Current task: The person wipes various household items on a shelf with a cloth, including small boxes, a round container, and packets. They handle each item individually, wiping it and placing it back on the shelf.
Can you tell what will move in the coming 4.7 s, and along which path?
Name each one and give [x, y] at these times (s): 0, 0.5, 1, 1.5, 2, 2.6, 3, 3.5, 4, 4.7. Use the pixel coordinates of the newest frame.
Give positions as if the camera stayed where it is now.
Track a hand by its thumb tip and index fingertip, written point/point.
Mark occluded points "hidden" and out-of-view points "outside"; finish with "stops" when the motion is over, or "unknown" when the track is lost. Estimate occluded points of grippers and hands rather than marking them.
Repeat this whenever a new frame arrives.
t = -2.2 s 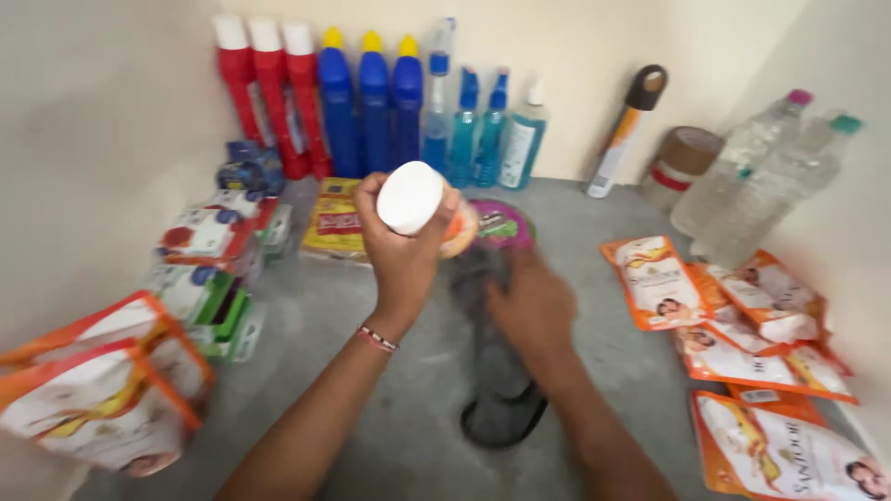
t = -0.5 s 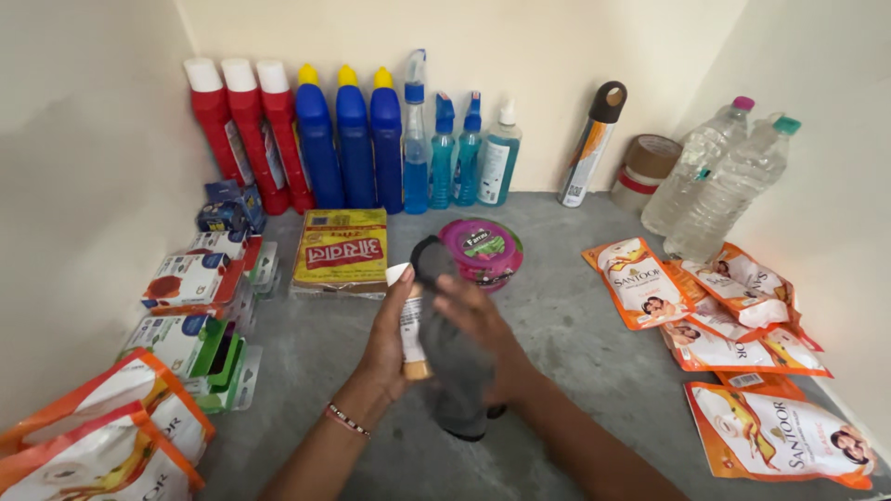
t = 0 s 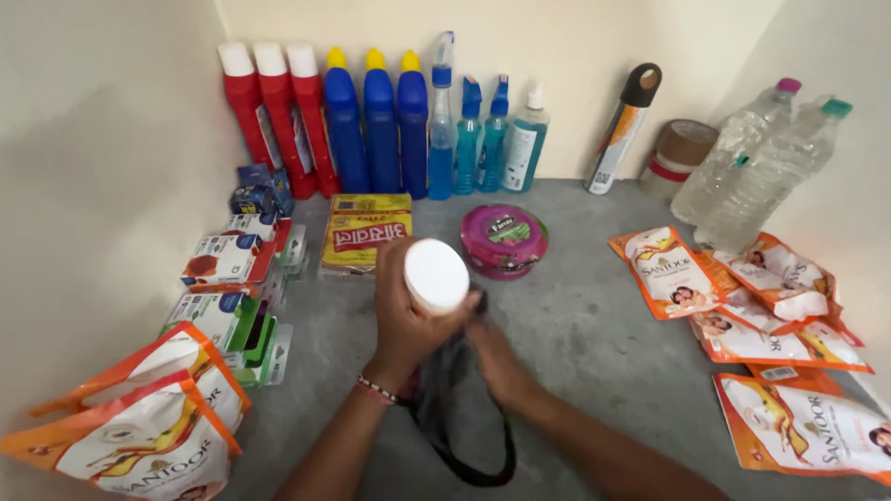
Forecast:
dark grey cloth: [459, 397] [548, 355] [548, 355] [548, 355] [548, 355] [576, 370] [562, 345] [593, 340] [601, 391] [606, 367]
clear water bottle with green cap: [770, 178] [770, 178] [782, 169] [771, 158] [594, 269] [494, 351] [528, 304] [510, 345] [504, 297] [600, 142]
left hand: [475, 291]/[423, 246] [477, 290]/[435, 252] [486, 283]/[449, 242] [559, 355]/[568, 335] [554, 345]/[530, 259] [522, 324]/[519, 291] [530, 359]/[532, 305] [532, 341]/[528, 289] [531, 311]/[495, 241] [568, 314]/[550, 268]
right hand: [469, 316]/[444, 303] [561, 311]/[568, 256] [732, 186]/[809, 177] [726, 178]/[788, 164] [568, 307]/[577, 234] [580, 353]/[582, 327] [493, 427]/[495, 373] [568, 353]/[580, 286] [584, 410]/[606, 333] [568, 191]/[589, 162]

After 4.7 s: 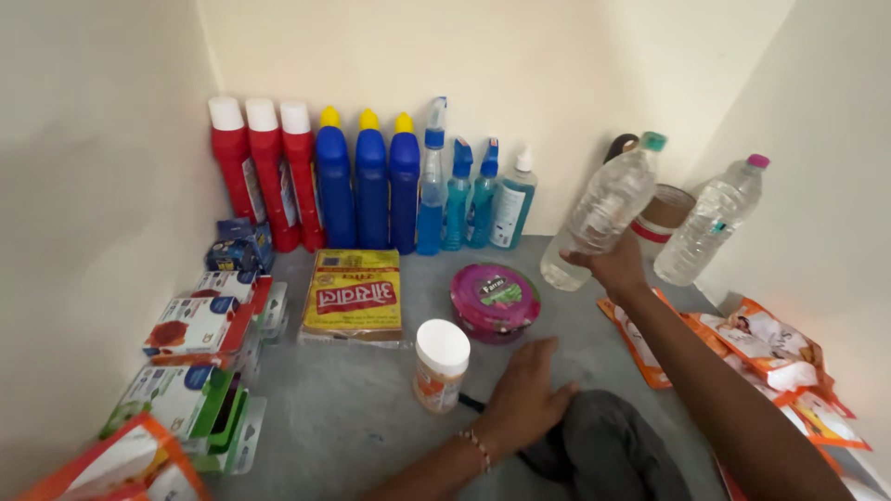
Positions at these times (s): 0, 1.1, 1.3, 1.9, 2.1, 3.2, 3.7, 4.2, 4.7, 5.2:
dark grey cloth: [606, 448] [606, 448] [606, 448] [606, 448] [606, 448] [606, 448] [606, 448] [606, 448] [606, 448] [573, 463]
clear water bottle with green cap: [601, 213] [650, 215] [650, 215] [650, 215] [650, 215] [585, 189] stops
aerosol can with black cap: [620, 149] [620, 149] [592, 176] [557, 186] stops
brown packing tape roll: [668, 205] [668, 205] [668, 205] [668, 205] [668, 205] [668, 205] [668, 205] [670, 202] [607, 258] [561, 291]
left hand: [572, 388]/[552, 338] [566, 398]/[561, 387] [567, 398]/[561, 389] [566, 391]/[561, 384] [565, 387]/[560, 380] [568, 389]/[564, 381] [568, 388]/[564, 379] [568, 384]/[564, 377] [573, 342]/[564, 315] [597, 329]/[533, 262]
right hand: [565, 256]/[585, 228] [598, 268]/[625, 281] [557, 230]/[595, 227] [540, 226]/[544, 226] [533, 231]/[536, 230] [565, 216]/[596, 223] [563, 244]/[580, 225] [645, 210]/[658, 199] [636, 296]/[638, 267] outside/[584, 425]

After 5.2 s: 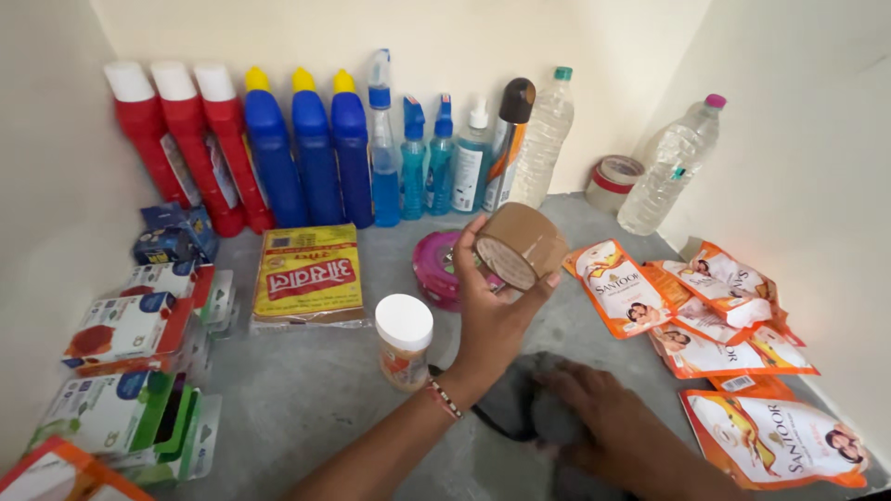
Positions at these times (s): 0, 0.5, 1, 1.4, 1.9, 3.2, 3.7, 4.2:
dark grey cloth: [543, 411] [596, 319] [664, 343] [654, 345] [610, 353] [622, 353] [621, 356] [615, 349]
brown packing tape roll: [519, 245] [540, 278] [609, 336] [544, 328] [531, 332] stops
red and white tape rolls: [618, 174] [618, 174] [618, 174] [618, 174] [631, 159] [598, 210] [560, 255] [527, 266]
pale beige tape roll: [607, 196] [607, 196] [607, 196] [607, 196] hidden hidden [557, 282] [571, 273]
left hand: [556, 280]/[489, 217] [575, 309]/[545, 224] [610, 381]/[606, 267] [566, 355]/[542, 288] [625, 193]/[623, 176] [592, 219]/[594, 207] [575, 287]/[553, 257] [565, 306]/[548, 282]
right hand: [557, 450]/[550, 374] [570, 314]/[599, 242] [613, 308]/[589, 297] [633, 320]/[612, 291] [595, 331]/[588, 288] [599, 329]/[586, 298] [597, 331]/[583, 293] [602, 320]/[586, 297]

